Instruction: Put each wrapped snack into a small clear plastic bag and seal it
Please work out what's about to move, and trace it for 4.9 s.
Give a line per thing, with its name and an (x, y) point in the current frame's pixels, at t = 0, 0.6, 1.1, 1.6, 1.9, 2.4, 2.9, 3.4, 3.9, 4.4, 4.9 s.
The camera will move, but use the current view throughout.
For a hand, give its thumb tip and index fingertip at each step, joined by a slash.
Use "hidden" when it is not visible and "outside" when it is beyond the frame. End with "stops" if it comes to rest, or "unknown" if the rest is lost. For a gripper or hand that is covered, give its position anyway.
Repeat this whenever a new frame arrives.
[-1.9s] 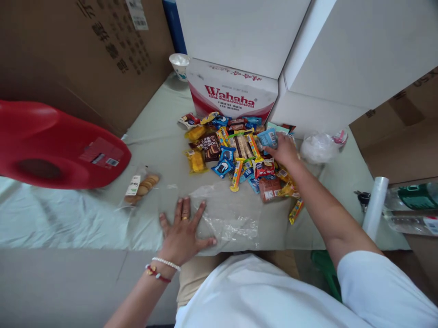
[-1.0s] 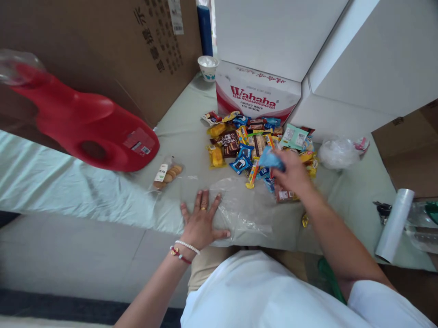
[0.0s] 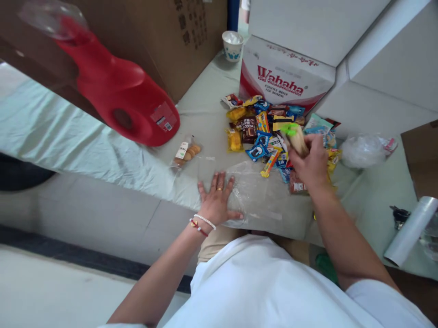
green-edged cracker packets: (296, 138) (249, 194) (251, 189) (257, 195) (257, 195) (257, 195) (258, 195) (257, 190) stops
small clear plastic bag: (252, 194) (250, 200) (246, 200) (251, 199) (255, 206) (257, 203) (256, 197) (255, 193) (255, 191) (263, 193) (261, 194)
left hand: (241, 214)/(233, 178) (238, 220)/(228, 187) (231, 219)/(221, 187) (228, 216)/(231, 205) (232, 204)/(255, 202) (226, 206)/(238, 204) (238, 202)/(232, 204) (233, 185)/(226, 172) (235, 181)/(232, 183) (246, 187)/(250, 186) (253, 198)/(260, 188)
right hand: (288, 150)/(294, 139) (255, 201)/(252, 187) (257, 199)/(253, 183) (264, 222)/(259, 197) (273, 212)/(266, 210) (284, 211)/(279, 212) (276, 188)/(275, 191) (267, 173)/(268, 166) (248, 174)/(248, 176) (250, 210)/(243, 204) (279, 195)/(279, 196)

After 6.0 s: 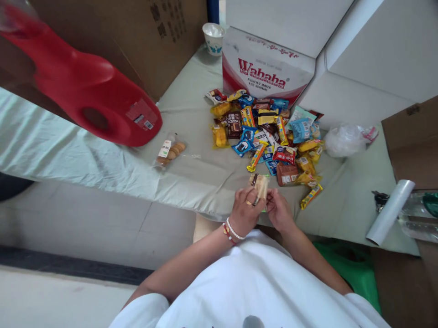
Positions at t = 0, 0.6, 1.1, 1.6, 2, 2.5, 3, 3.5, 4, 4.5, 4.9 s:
green-edged cracker packets: (258, 188) (397, 169) (382, 148) (370, 130) stops
small clear plastic bag: (259, 190) (397, 170) (382, 148) (370, 130) stops
small clear plastic bag: hidden hidden hidden hidden (375, 114) (251, 199) (243, 199) (248, 194) (242, 194) (245, 185) (249, 188)
left hand: (258, 205)/(266, 201) (224, 189)/(224, 185) (225, 192)/(228, 190) unknown
right hand: (272, 189)/(262, 192) (395, 168)/(398, 169) unknown

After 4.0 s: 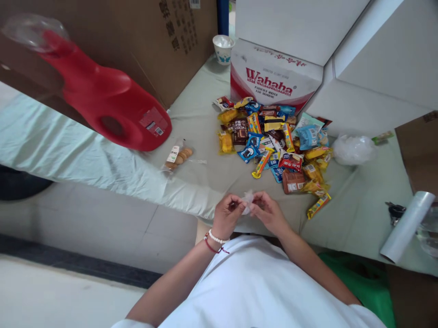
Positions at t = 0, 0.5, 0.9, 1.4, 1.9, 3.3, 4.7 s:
small clear plastic bag: (247, 202) (250, 193) (254, 196) (257, 197) (263, 201) (268, 199) (249, 203)
left hand: (246, 201)/(240, 204) (243, 196)/(234, 192) (248, 194)/(240, 196) (248, 197)/(243, 197) (260, 205)/(251, 186) (248, 190)/(246, 193) (224, 186)/(218, 202)
right hand: (252, 203)/(253, 203) (262, 203)/(261, 205) (263, 209)/(270, 194) (271, 195)/(272, 196) (277, 206)/(275, 205) (282, 198)/(284, 199) (281, 187)/(286, 198)

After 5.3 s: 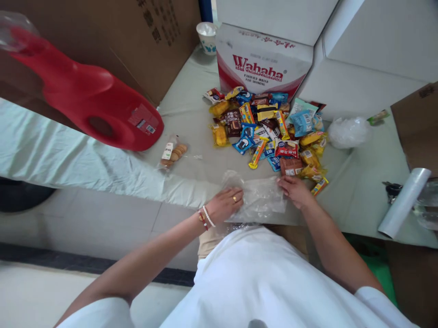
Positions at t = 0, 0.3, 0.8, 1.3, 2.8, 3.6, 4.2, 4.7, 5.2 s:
small clear plastic bag: (257, 197) (255, 192) (250, 192) (250, 190) (236, 191) (230, 197) (236, 192) (232, 185) (235, 186)
red and blue snack packets: (287, 149) (287, 149) (287, 149) (295, 142) (243, 189) (232, 188) (238, 186) stops
left hand: (240, 206)/(243, 208) (243, 201)/(248, 190) (234, 186)/(229, 165) (236, 197)/(229, 166) (219, 205)/(220, 171) (220, 208)/(218, 172) (206, 188)/(202, 172) (208, 213)/(220, 203) (207, 186)/(208, 195)
right hand: (276, 178)/(282, 184) (274, 199)/(270, 189) (290, 217)/(282, 215) (287, 148)/(291, 133) (246, 178)/(241, 175) (237, 194)/(227, 177) (267, 217)/(261, 215) (251, 171)/(253, 175) (258, 167)/(260, 168)

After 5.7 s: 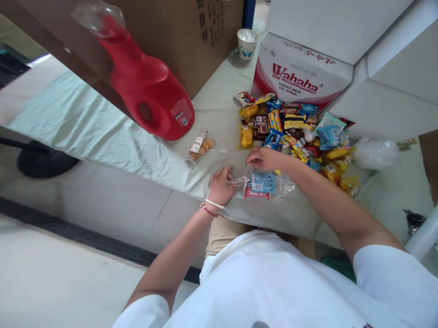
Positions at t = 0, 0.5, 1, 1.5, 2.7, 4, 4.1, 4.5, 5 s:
small clear plastic bag: (261, 186) (247, 189) (265, 189) (251, 183) (418, 181) (406, 144) stops
red and blue snack packets: (259, 185) (250, 189) (265, 189) (251, 183) (418, 181) (406, 144) stops
small clear plastic bag: hidden hidden hidden hidden hidden (421, 143) (433, 139) (289, 189) (272, 189)
left hand: (237, 181)/(235, 169) (229, 181)/(229, 182) (256, 189)/(260, 184) (256, 192)/(259, 187) (237, 196)/(240, 190) (237, 197)/(240, 194) (237, 195)/(240, 193) (286, 203)/(282, 185) (270, 188)/(266, 187)
right hand: (250, 164)/(246, 167) (257, 196)/(243, 193) (278, 183)/(278, 176) (259, 181)/(256, 184) (425, 181)/(421, 181) (413, 144)/(416, 149) (436, 136)/(437, 143) (297, 190)/(292, 193) (289, 191)/(287, 197)

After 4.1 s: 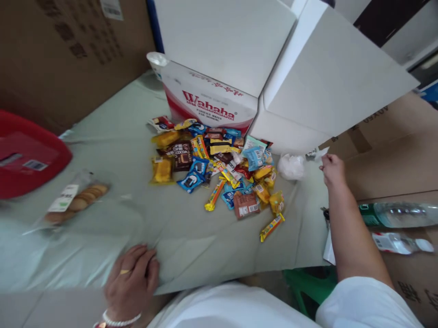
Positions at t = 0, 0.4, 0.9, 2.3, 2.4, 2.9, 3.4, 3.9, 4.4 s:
small clear plastic bag: (322, 155) (209, 236) (188, 243) (203, 226) (206, 230) (201, 254) (223, 246) (229, 246) (215, 225)
left hand: (153, 256)/(156, 253) (206, 258)/(203, 232) (179, 247)/(184, 239) (157, 250)/(156, 252) (158, 250)/(160, 250) (177, 238)/(177, 240) (183, 267)/(176, 264) (230, 244)/(230, 246) (205, 235)/(214, 235)
right hand: (322, 153)/(325, 157) (213, 240)/(214, 240) (207, 241)/(210, 245) (224, 224)/(229, 220) (222, 230)/(228, 225) (230, 226)/(237, 224) (241, 217)/(247, 217) (235, 221)/(234, 216) (219, 240)/(218, 238)

